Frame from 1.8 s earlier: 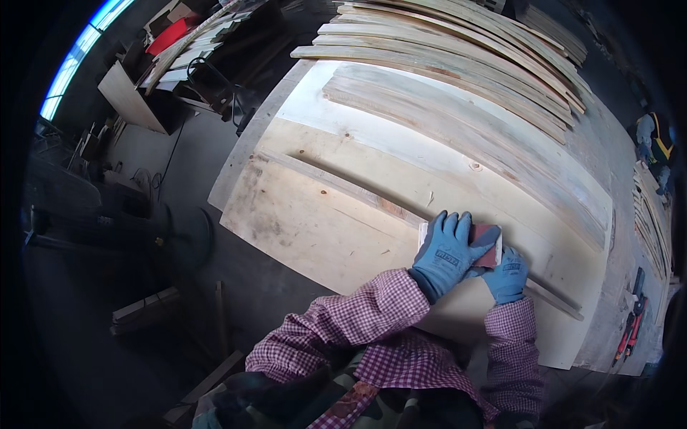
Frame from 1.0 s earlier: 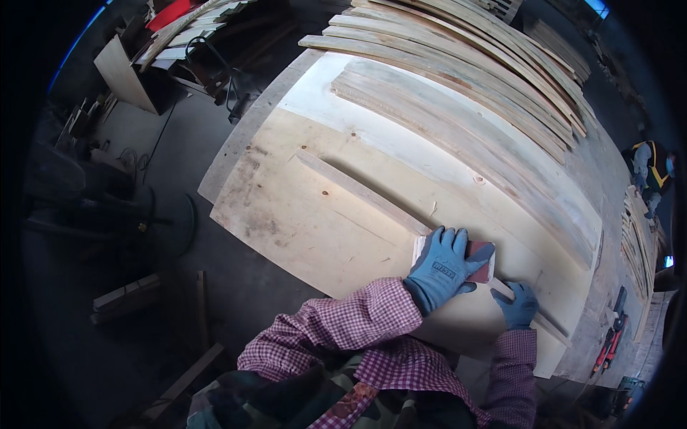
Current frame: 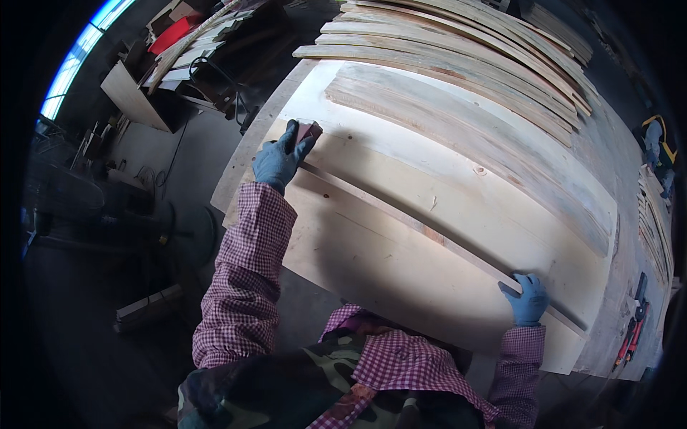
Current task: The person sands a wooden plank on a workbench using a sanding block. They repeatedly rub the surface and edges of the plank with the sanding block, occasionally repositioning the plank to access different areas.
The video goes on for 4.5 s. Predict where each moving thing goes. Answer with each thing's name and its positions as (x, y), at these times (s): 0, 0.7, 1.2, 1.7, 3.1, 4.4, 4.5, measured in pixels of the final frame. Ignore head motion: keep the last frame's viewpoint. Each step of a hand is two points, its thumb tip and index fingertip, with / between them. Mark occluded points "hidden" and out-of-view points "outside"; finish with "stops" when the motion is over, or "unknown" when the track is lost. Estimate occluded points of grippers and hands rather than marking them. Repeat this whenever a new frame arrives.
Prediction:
red sanding block: (302, 137) (309, 141) (460, 244) (481, 296) (268, 173) (309, 144) (316, 145)
long wooden plank with a knot: (419, 227) (424, 224) (427, 217) (491, 185) (471, 215) (430, 229) (429, 229)
left hand: (312, 143)/(294, 124) (322, 155)/(305, 125) (466, 268)/(477, 233) (479, 321)/(506, 290) (278, 183)/(266, 164) (329, 157)/(308, 132) (338, 162)/(318, 135)
right hand: (502, 285)/(515, 277) (504, 284)/(518, 275) (507, 282)/(522, 273) (543, 294)/(555, 292) (517, 312)/(531, 309) (490, 285)/(514, 269) (491, 285)/(514, 270)

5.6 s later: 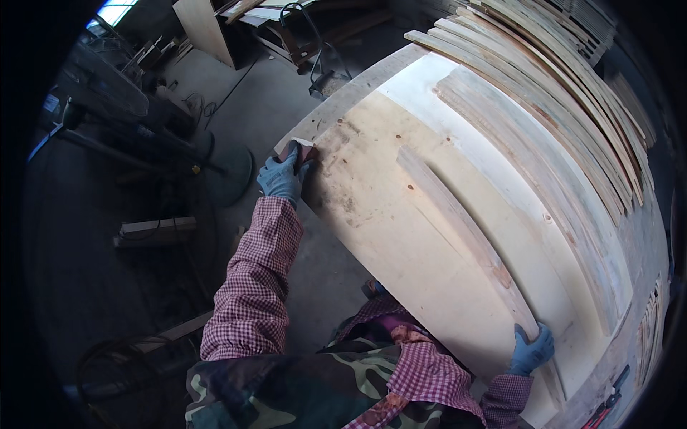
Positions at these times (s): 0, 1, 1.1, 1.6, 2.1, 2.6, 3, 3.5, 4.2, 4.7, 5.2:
red sanding block: (297, 154) (392, 230) (364, 206) (331, 215) (308, 182) (293, 155) (407, 218) (376, 161) (375, 186) (460, 202) (416, 144)
left hand: (315, 169)/(298, 148) (401, 255)/(403, 222) (373, 224)/(366, 192) (343, 233)/(326, 203) (325, 199)/(307, 174) (307, 164)/(286, 146) (412, 237)/(415, 205) (383, 178)/(378, 149) (386, 202)/(369, 169) (469, 228)/(473, 188) (433, 172)/(423, 134)

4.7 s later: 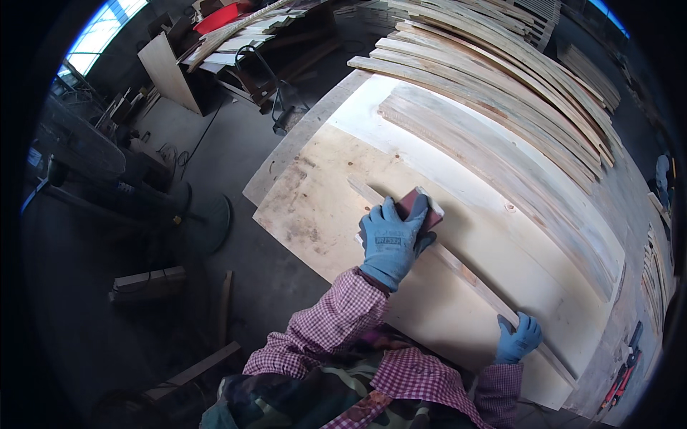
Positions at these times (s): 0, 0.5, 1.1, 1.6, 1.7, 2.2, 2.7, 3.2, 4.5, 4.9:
red sanding block: (413, 212) (364, 167) (383, 175) (478, 271) (450, 221) (454, 233) (382, 158) (399, 261) (410, 239) (349, 189)
long wooden plank with a knot: (451, 261) (450, 262) (458, 248) (459, 250) (460, 252) (461, 258) (455, 250) (444, 270) stops
left hand: (428, 234)/(423, 196) (385, 190)/(369, 156) (398, 198)/(391, 169) (477, 291)/(492, 262) (453, 243)/(460, 212) (452, 251)/(463, 222) (386, 177)/(391, 140) (388, 279)/(412, 239) (399, 254)/(424, 215) (349, 214)/(357, 168)
right hand: (501, 316)/(518, 315) (501, 315)/(517, 313) (510, 297)/(520, 284) (513, 298)/(528, 277) (512, 298)/(528, 276) (511, 299)/(527, 276) (507, 299)/(520, 277) (499, 314)/(510, 290) (510, 309)/(511, 292) (510, 310)/(511, 293)

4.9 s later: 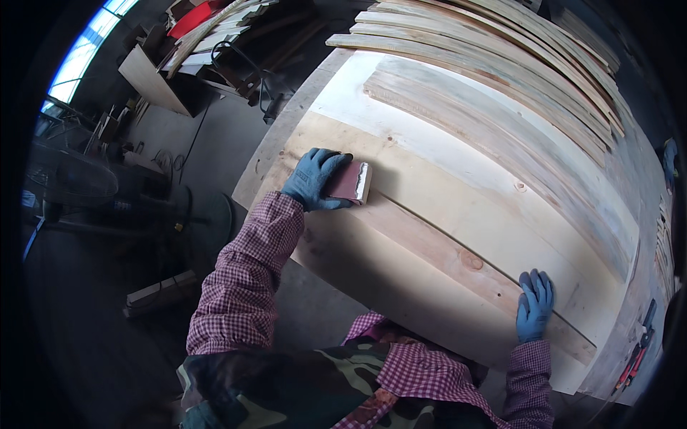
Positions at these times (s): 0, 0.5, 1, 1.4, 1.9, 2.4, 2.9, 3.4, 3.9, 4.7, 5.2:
red sanding block: (343, 180) (354, 187) (417, 244) (418, 238) (402, 204) (517, 291) (389, 184) (471, 252) (516, 296) (494, 303) (420, 190)
left hand: (346, 206)/(349, 156) (356, 213)/(368, 163) (404, 259)/(429, 212) (412, 256)/(434, 208) (401, 230)/(406, 178) (503, 309)/(525, 268) (396, 206)/(392, 160) (464, 273)/(475, 223) (509, 320)/(530, 276) (486, 325)/(508, 278) (424, 217)/(417, 165)
right hand: (525, 297)/(525, 280) (527, 298)/(527, 281) (528, 299)/(528, 283) (522, 294)/(526, 276) (559, 307)/(574, 290) (558, 303)/(573, 286) (554, 304)/(570, 288) (557, 305)/(574, 291) (556, 302)/(573, 288) (523, 327)/(548, 300) (532, 322)/(547, 294)

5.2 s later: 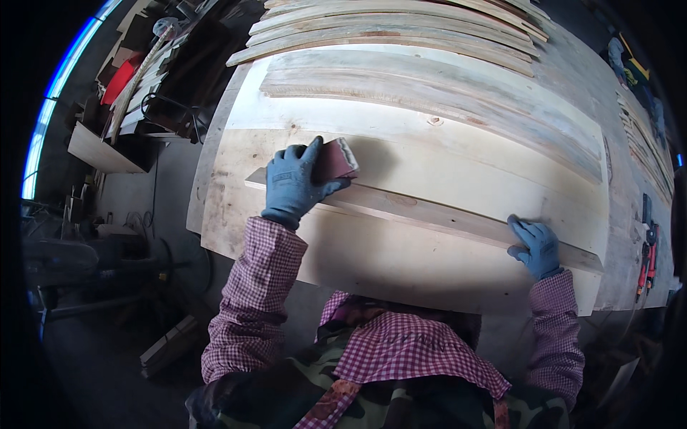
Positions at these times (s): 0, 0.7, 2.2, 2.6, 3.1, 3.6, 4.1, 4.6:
red sanding block: (331, 162) (341, 149) (351, 154) (428, 190) (453, 202) (309, 132) (468, 215) (309, 146)
long wooden plank with a knot: (413, 210) (412, 200) (421, 201) (412, 200) (405, 201) (414, 181) (412, 180) (415, 186)
left hand: (344, 185)/(321, 141) (360, 169)/(328, 127) (365, 176)/(332, 138) (435, 212)/(406, 172) (466, 231)/(442, 187) (330, 152)/(297, 113) (463, 237)/(467, 184) (328, 162)/(296, 130)
right hand: (508, 253)/(513, 219) (514, 234)/(520, 223) (511, 234)/(518, 223) (515, 239)/(519, 222) (513, 239)/(518, 221) (512, 218)/(521, 194) (518, 207)/(529, 182) (540, 239)/(553, 201)

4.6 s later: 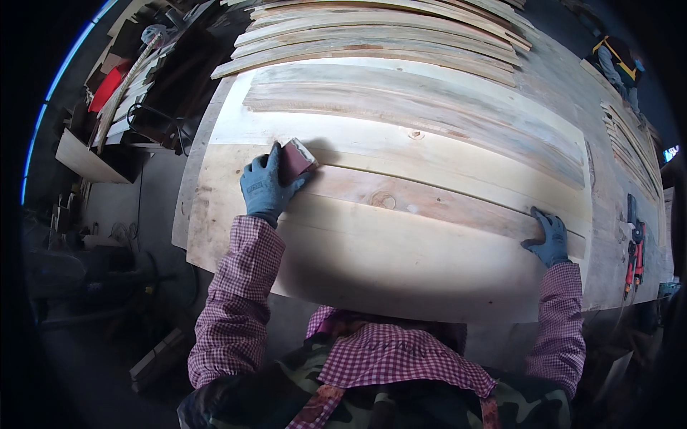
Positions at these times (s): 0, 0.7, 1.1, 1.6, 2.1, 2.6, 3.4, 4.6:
red sanding block: (292, 162) (302, 175) (346, 198) (470, 241) (303, 185) (371, 190) (317, 175) (481, 230)
long wooden plank with a knot: (397, 198) (363, 214) (373, 207) (366, 213) (366, 218) (373, 212) (374, 219) (353, 231)
left hand: (310, 178)/(279, 146) (316, 194)/(286, 152) (359, 223)/(335, 167) (474, 271)/(470, 215) (315, 198)/(295, 178) (376, 217)/(367, 165) (330, 197)/(305, 157) (487, 249)/(463, 227)
right hand: (523, 246)/(535, 209) (453, 250)/(470, 240) (499, 256)/(510, 242) (500, 261)/(508, 248) (497, 266)/(501, 249) (499, 262)/(508, 250) (496, 262)/(505, 249) (490, 256)/(501, 237)

